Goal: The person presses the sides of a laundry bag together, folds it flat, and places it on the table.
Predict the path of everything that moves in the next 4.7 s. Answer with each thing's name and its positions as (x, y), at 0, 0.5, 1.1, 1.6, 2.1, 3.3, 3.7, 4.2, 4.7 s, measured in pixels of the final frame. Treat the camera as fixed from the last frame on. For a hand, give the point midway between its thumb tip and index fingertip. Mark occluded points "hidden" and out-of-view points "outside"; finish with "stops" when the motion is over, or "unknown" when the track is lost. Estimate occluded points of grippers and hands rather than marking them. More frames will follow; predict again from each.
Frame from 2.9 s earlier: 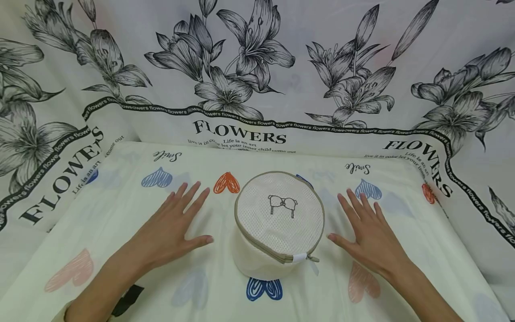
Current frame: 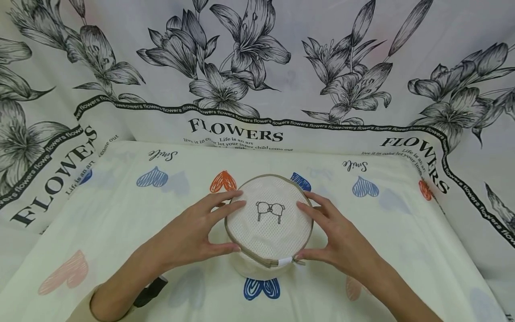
round white mesh laundry bag: (269, 224) (267, 228) (266, 231) (263, 234) (262, 234) (262, 238) stops
left hand: (236, 229) (240, 232) (241, 236) (241, 239) (243, 239) (252, 245) stops
right hand: (291, 233) (289, 234) (285, 236) (282, 238) (277, 239) (259, 246) unknown

